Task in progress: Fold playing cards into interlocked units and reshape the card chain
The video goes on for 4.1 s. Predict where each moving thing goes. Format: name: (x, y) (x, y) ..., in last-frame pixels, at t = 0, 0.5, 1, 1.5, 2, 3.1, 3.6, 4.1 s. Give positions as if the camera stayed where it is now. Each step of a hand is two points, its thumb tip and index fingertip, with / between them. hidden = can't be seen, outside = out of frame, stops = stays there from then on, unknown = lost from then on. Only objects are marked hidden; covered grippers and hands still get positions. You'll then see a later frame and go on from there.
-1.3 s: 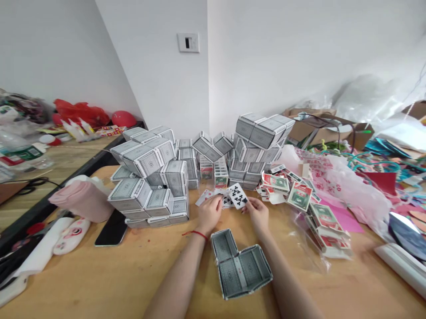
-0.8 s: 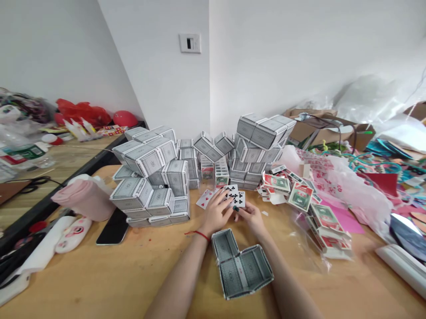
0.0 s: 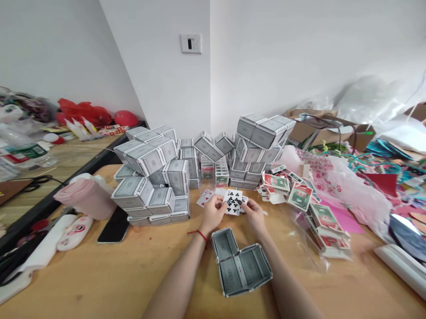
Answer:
left hand: (227, 204)/(225, 202) (227, 203)/(223, 208) (227, 202)/(224, 208) (226, 203)/(222, 210) (226, 203)/(221, 211) (226, 205)/(230, 207) (226, 206)/(230, 207) (230, 205)/(230, 203)

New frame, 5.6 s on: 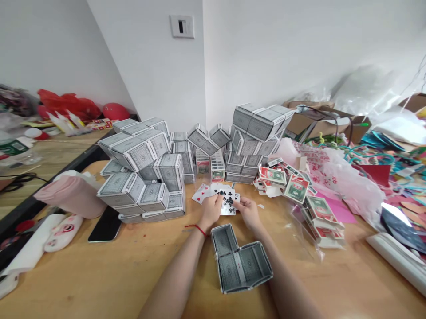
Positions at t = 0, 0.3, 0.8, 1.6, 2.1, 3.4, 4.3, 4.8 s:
left hand: (221, 196)/(219, 208) (221, 195)/(220, 204) (221, 193)/(220, 206) (223, 198)/(221, 204) (221, 198)/(220, 202) (225, 200)/(219, 207) (225, 201)/(222, 206) (226, 204)/(222, 209)
right hand: (232, 202)/(232, 205) (230, 203)/(230, 204) (230, 202)/(230, 204) (233, 199)/(231, 199) (235, 198)/(231, 198) (238, 194)/(230, 193) (236, 197)/(233, 202) (235, 203)/(231, 199)

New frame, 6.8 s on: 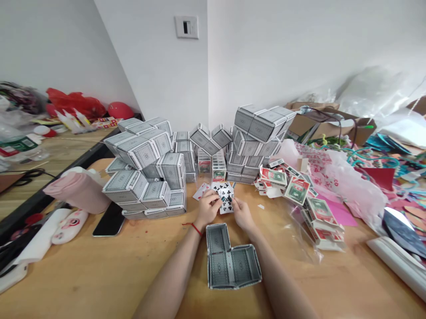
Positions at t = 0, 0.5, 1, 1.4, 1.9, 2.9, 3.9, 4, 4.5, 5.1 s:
left hand: (223, 200)/(220, 207) (230, 199)/(229, 195) (226, 195)/(226, 193) (225, 195)/(225, 194) (223, 192)/(225, 192) (218, 196)/(218, 187) (219, 196)/(220, 187) (220, 197)/(221, 189) (220, 197)/(220, 194) (219, 198)/(222, 197)
right hand: (230, 200)/(228, 206) (225, 203)/(224, 210) (222, 206)/(220, 210) (221, 206)/(220, 211) (224, 202)/(225, 210) (232, 198)/(232, 186) (232, 198)/(232, 188) (233, 197)/(234, 189) (232, 198)/(232, 196) (232, 200)/(234, 200)

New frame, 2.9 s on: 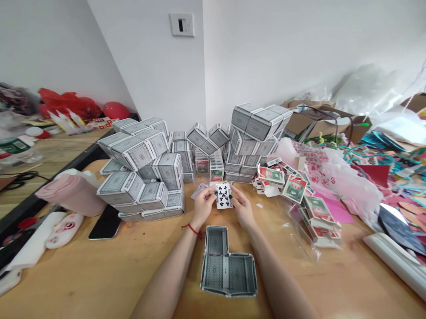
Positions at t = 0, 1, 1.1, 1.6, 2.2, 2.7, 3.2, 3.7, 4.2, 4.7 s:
black-suit playing cards folded together: (223, 197) (224, 197) (224, 199) (224, 203) (223, 204) (219, 207) stops
left hand: (216, 196)/(216, 187) (217, 196)/(218, 187) (218, 197)/(219, 189) (218, 197)/(218, 194) (217, 198)/(220, 197) (215, 198)/(220, 197) (217, 198)/(223, 199) (221, 198)/(220, 203) stops
right hand: (230, 198)/(230, 186) (230, 198)/(230, 188) (231, 197)/(232, 189) (230, 198)/(230, 196) (230, 200)/(232, 200) (227, 199)/(224, 201) (225, 204)/(220, 204) (224, 205)/(219, 205) (222, 204)/(217, 206) (222, 202)/(222, 210)

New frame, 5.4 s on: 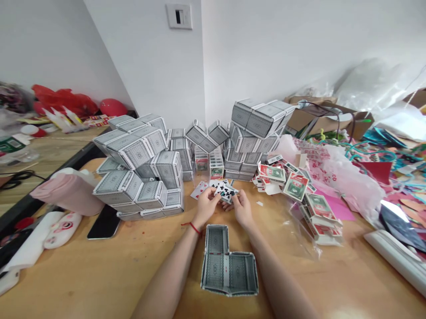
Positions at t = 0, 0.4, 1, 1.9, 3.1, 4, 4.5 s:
black-suit playing cards folded together: (226, 192) (225, 201) (224, 199) (221, 202) (221, 208) stops
right hand: (232, 193)/(233, 197) (229, 196)/(226, 196) (230, 195)/(231, 197) (228, 199)/(229, 195) (226, 205)/(220, 208) (223, 204)/(220, 203) (221, 204)/(216, 202)

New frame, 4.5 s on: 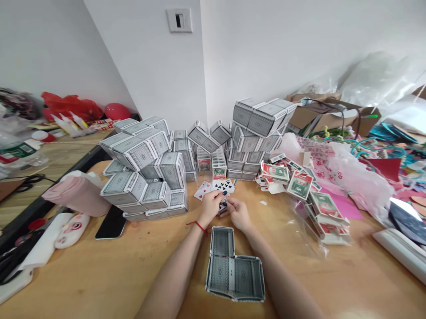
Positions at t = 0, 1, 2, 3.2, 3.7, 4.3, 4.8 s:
black-suit playing cards folded together: (223, 206) (225, 205) (228, 199) (229, 194) (228, 193) (227, 194) (229, 196)
left hand: (225, 194)/(227, 199) (223, 193)/(224, 201) (224, 194)/(222, 207) (224, 195)/(225, 200) (223, 193)/(223, 206) (219, 194)/(222, 190) (223, 195)/(226, 188)
right hand: (224, 203)/(219, 201) (226, 200)/(221, 201) (234, 193)/(234, 207) (235, 192)/(234, 200) (233, 193)/(233, 203) (235, 192)/(231, 201) (235, 193)/(230, 191)

